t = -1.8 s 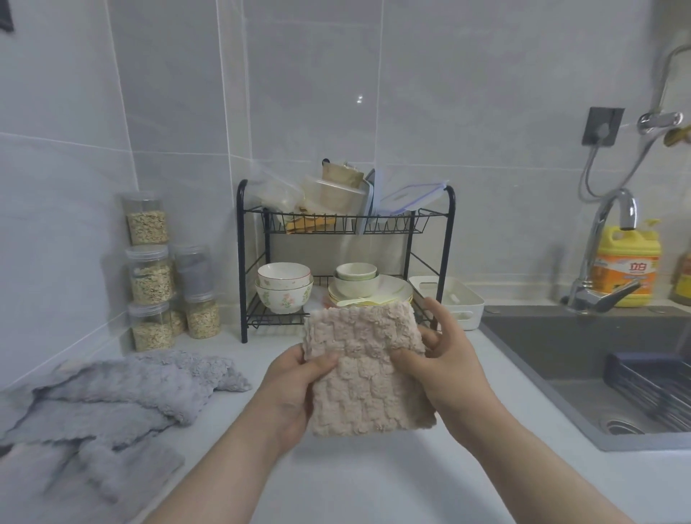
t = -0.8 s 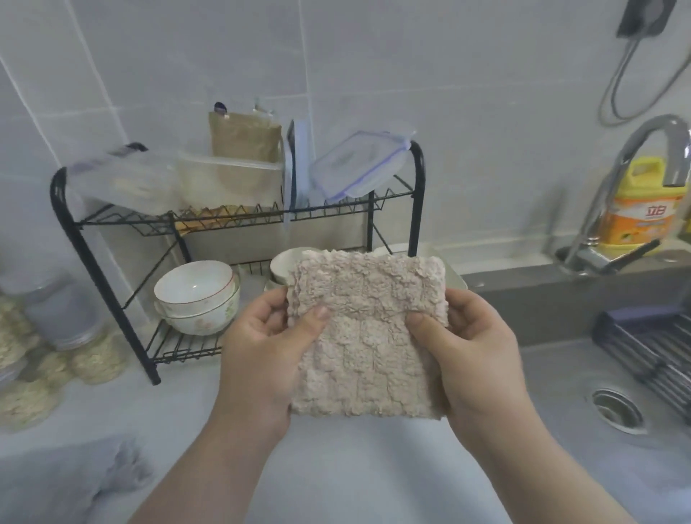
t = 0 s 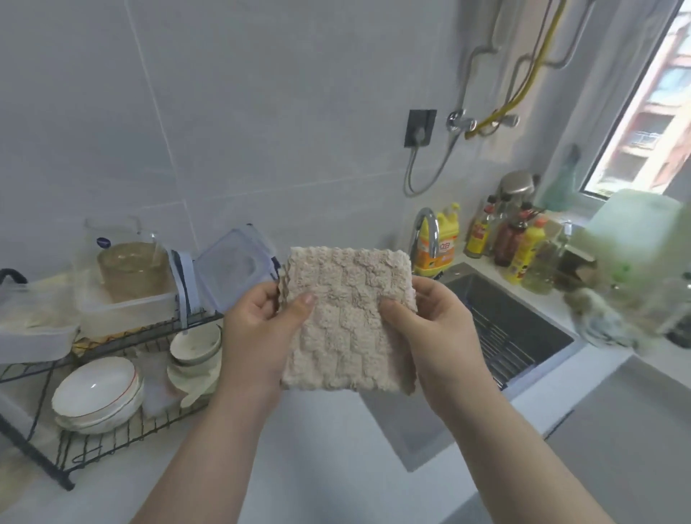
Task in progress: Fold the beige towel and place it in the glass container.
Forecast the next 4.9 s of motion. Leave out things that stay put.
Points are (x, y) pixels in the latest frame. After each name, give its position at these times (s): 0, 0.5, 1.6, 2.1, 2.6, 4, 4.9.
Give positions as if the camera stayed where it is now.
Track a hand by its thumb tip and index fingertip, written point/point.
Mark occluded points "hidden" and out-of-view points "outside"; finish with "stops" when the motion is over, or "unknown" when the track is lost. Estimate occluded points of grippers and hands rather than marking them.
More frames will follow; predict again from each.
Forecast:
beige textured towel: (348, 320) (595, 322) outside outside outside outside outside
left hand: (312, 295)/(310, 281) (534, 286)/(535, 265) outside outside outside outside outside
right hand: (380, 304)/(389, 284) (635, 312)/(654, 295) outside outside outside outside outside

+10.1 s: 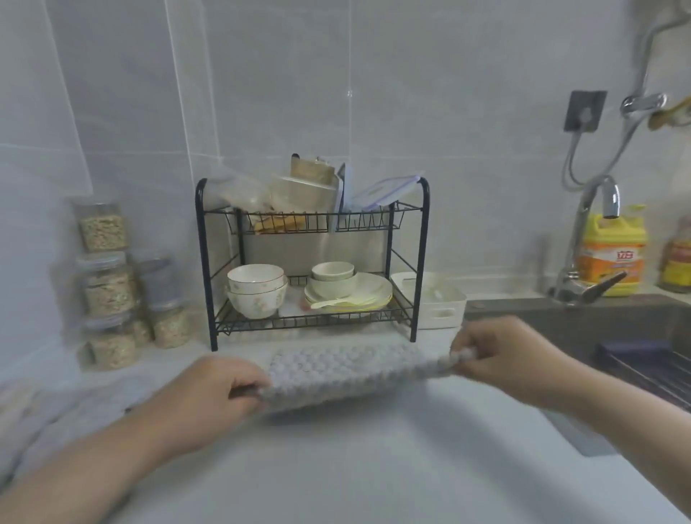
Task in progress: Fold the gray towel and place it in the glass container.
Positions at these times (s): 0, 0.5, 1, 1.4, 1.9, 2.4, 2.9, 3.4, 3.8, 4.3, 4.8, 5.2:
gray textured towel: (351, 373) (355, 417) (358, 390) (356, 391) (355, 388) (356, 398) (364, 419) (375, 426) (321, 427) (303, 422) stops
left hand: (269, 408)/(265, 412) (271, 392)/(273, 395) (300, 353)/(298, 360) (299, 358)/(299, 351) (339, 387)/(339, 357) (354, 428)/(334, 371) (347, 432)/(345, 388) (358, 396)/(352, 396) (319, 377)/(320, 377) (272, 404)/(284, 364) (270, 392)/(285, 365) (294, 429)/(298, 385)
right hand: (452, 368)/(457, 369) (452, 389)/(455, 400) (436, 349)/(427, 352) (428, 354)/(421, 344) (378, 377)/(385, 374) (435, 372)/(440, 380) (444, 386)/(444, 376) (419, 358)/(422, 345) (324, 353)/(323, 333) (333, 408)/(322, 403) (330, 417)/(319, 406) (318, 417)/(328, 387)

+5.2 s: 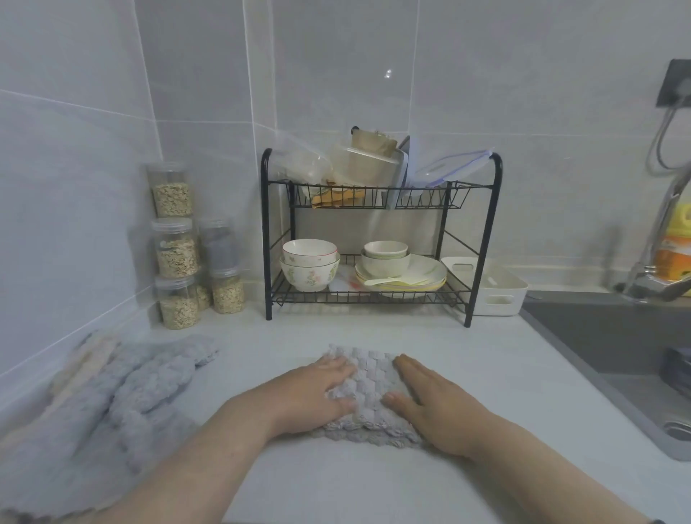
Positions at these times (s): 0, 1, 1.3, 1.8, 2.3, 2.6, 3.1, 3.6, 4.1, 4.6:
gray textured towel: (367, 394) (377, 367) (387, 344) (412, 321) (426, 302) (458, 261) (602, 197) outside hidden hidden
left hand: (357, 398)/(358, 357) (367, 358)/(330, 350) (354, 337)/(353, 322) (391, 293)/(394, 282) (412, 233)/(420, 222) (441, 171)/(441, 161) (584, 76)/(582, 65) outside unknown
right hand: (383, 389)/(388, 362) (397, 353)/(416, 310) (424, 334)/(432, 305) (455, 294)/(454, 285) (484, 228)/(479, 227) (534, 151)/(534, 147) outside unknown

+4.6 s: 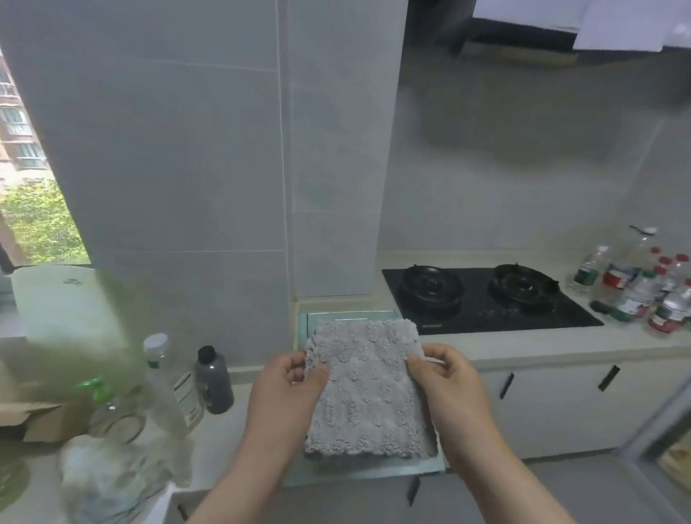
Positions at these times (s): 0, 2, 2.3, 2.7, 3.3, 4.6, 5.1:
gray textured towel: (367, 389) (351, 447) (353, 439) (351, 428) (351, 428) hidden hidden
left hand: (327, 364)/(327, 357) (337, 416)/(332, 392) (362, 372)/(353, 344) (307, 337)/(306, 319) (356, 420)/(313, 402) unknown
right hand: (408, 357)/(407, 351) (354, 422)/(352, 385) (357, 380)/(357, 351) (372, 323)/(367, 305) (367, 379)/(350, 358) unknown

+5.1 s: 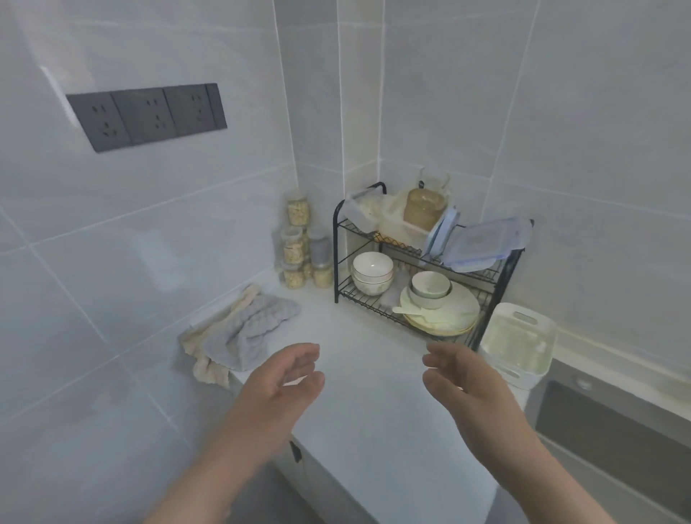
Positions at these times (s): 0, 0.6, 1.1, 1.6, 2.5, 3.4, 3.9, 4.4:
gray textured towel: (250, 330) (250, 330) (250, 330) (250, 330) (250, 338) (253, 324) (278, 342) (285, 362)
left hand: (322, 377)/(326, 348) (302, 265)/(311, 265) (295, 266)/(305, 263) (272, 288)/(274, 283) (252, 296)/(257, 294) (280, 290)/(288, 279) (301, 297)/(321, 286) (300, 295)/(296, 290)
right hand: (425, 372)/(423, 348) (368, 293)/(369, 280) (339, 294)/(340, 285) (295, 305)/(298, 295) (298, 315)/(285, 298) (289, 300)/(292, 276) (292, 311)/(296, 298) (341, 329)/(349, 345)

